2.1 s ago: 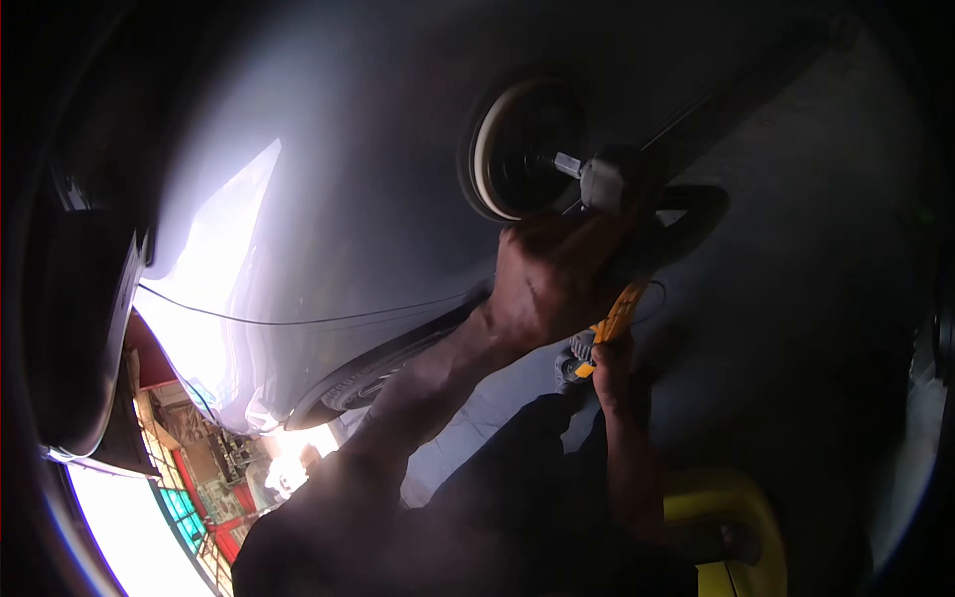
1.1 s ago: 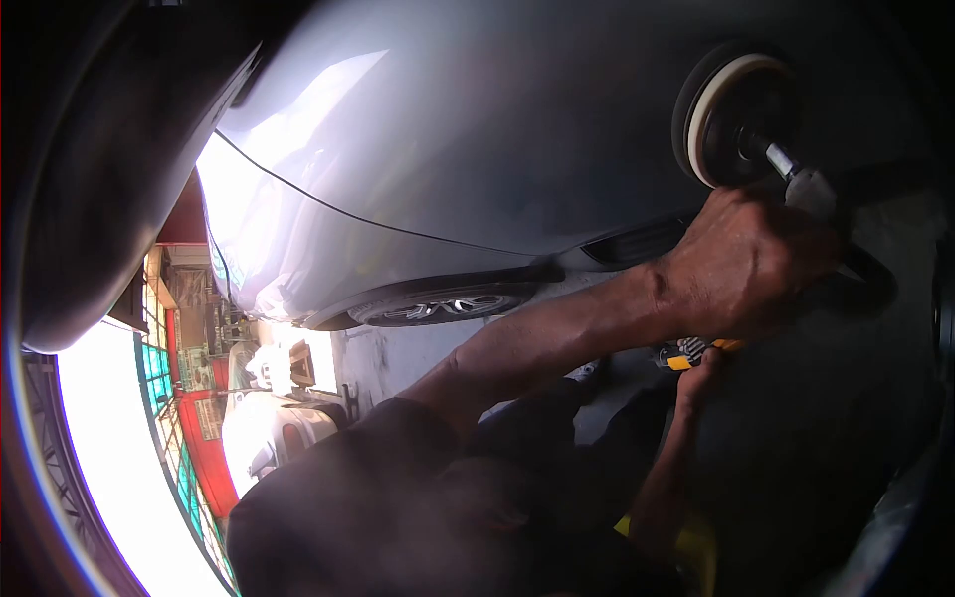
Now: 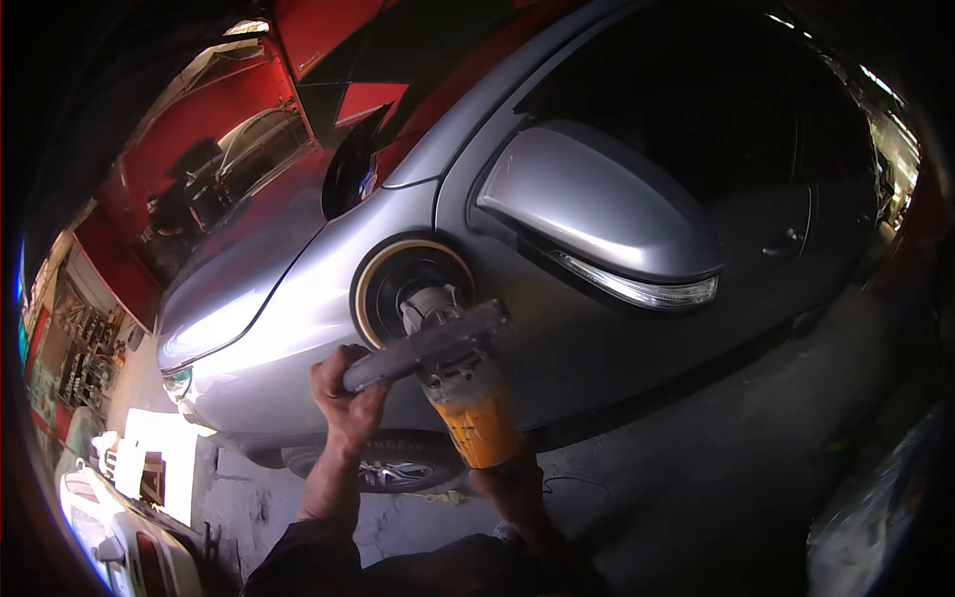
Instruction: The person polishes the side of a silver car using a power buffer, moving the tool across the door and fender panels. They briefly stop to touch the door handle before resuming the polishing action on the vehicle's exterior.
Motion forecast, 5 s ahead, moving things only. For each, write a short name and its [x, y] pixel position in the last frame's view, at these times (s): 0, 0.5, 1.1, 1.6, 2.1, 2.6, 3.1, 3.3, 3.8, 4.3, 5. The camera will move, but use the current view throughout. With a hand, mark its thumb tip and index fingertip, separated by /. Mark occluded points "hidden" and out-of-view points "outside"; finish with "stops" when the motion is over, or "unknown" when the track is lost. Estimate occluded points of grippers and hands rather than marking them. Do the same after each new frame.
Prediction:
yellow and grey power buffer: [452, 366] [405, 164] outside outside outside [444, 64] [513, 61] [610, 57] [886, 277] [795, 489] [593, 444]
left hand: [388, 364]/[369, 366] [316, 72]/[323, 73] outside unknown
right hand: [473, 472]/[499, 438] [415, 360]/[505, 266] [660, 15]/[658, 34] unknown

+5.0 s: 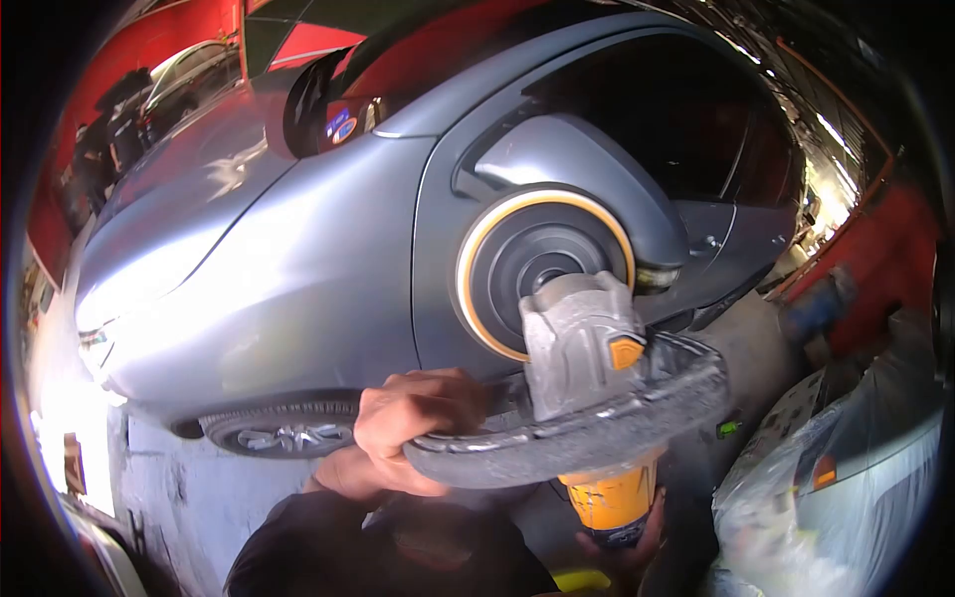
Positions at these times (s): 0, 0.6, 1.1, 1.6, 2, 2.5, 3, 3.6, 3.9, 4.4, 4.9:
yellow and grey power buffer: [594, 391] [442, 252] [587, 349] [520, 354] [462, 410] [514, 370] [650, 306] [688, 283] [699, 270] [735, 255] [746, 254]
left hand: [486, 439]/[457, 421] [307, 188]/[310, 202] [426, 236]/[430, 145] [356, 246]/[348, 275] [409, 389]/[391, 365] [495, 356]/[504, 347] [665, 283]/[672, 279] [696, 264]/[703, 258] [714, 249]/[718, 246] [754, 239]/[760, 237] [761, 239]/[766, 236]
right hand: [570, 542]/[654, 488] [458, 440]/[550, 374] [513, 515]/[624, 464] [509, 510]/[605, 455] [450, 509]/[515, 460] [481, 462]/[515, 431] [619, 383]/[627, 367] [666, 348]/[669, 337] [672, 333]/[679, 320] [705, 304]/[707, 296] [719, 292]/[718, 288]

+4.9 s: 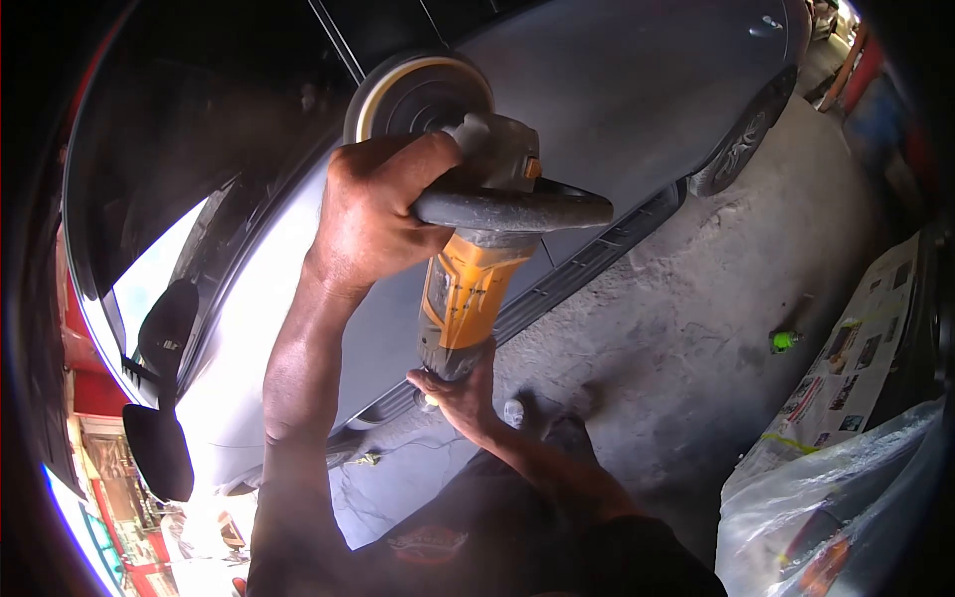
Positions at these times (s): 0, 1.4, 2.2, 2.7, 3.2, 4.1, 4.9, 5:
yellow and grey power buffer: [480, 224] [423, 270] [548, 288] [581, 214] [497, 194] [568, 221] [426, 565] [413, 574]
left hand: [437, 199]/[446, 175] [370, 248]/[361, 229] [518, 319]/[524, 275] [556, 207]/[540, 165] [418, 237]/[383, 212] [540, 298]/[503, 305] [399, 586]/[403, 589] [388, 596]/outside
right hand: [407, 379]/[461, 327] [383, 405]/[432, 348] [569, 419]/[593, 363] [601, 372]/[630, 311] [578, 351]/[602, 278] [641, 357]/[646, 282] [507, 525]/[467, 501] [484, 540]/[446, 517]

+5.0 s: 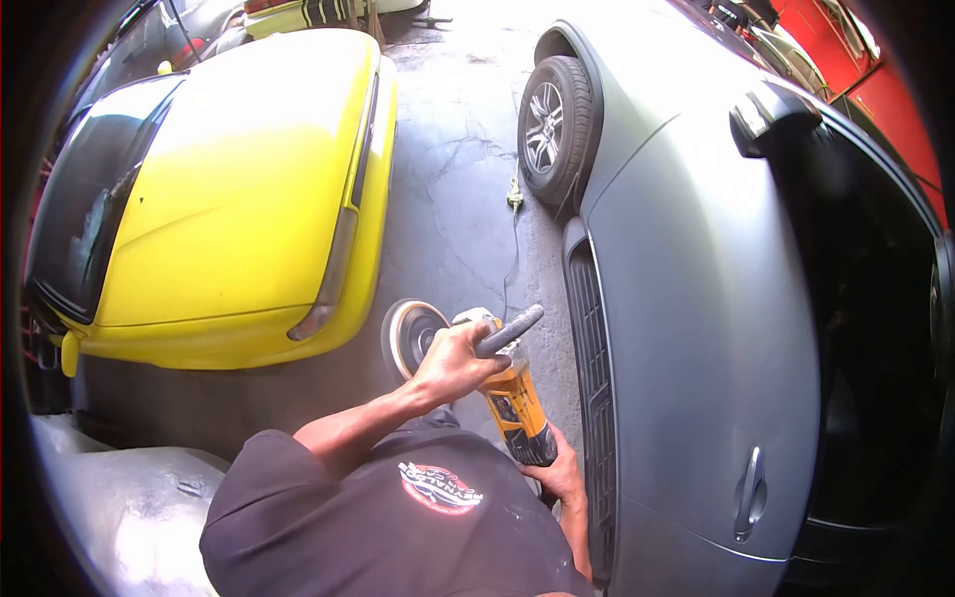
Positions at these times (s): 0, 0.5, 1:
yellow and grey power buffer: [497, 369] [462, 171] [436, 29]
left hand: [503, 361]/[488, 351] [464, 143]/[452, 143] outside
right hand: [519, 466]/[543, 421] [506, 267]/[520, 229] [494, 76]/[488, 93]

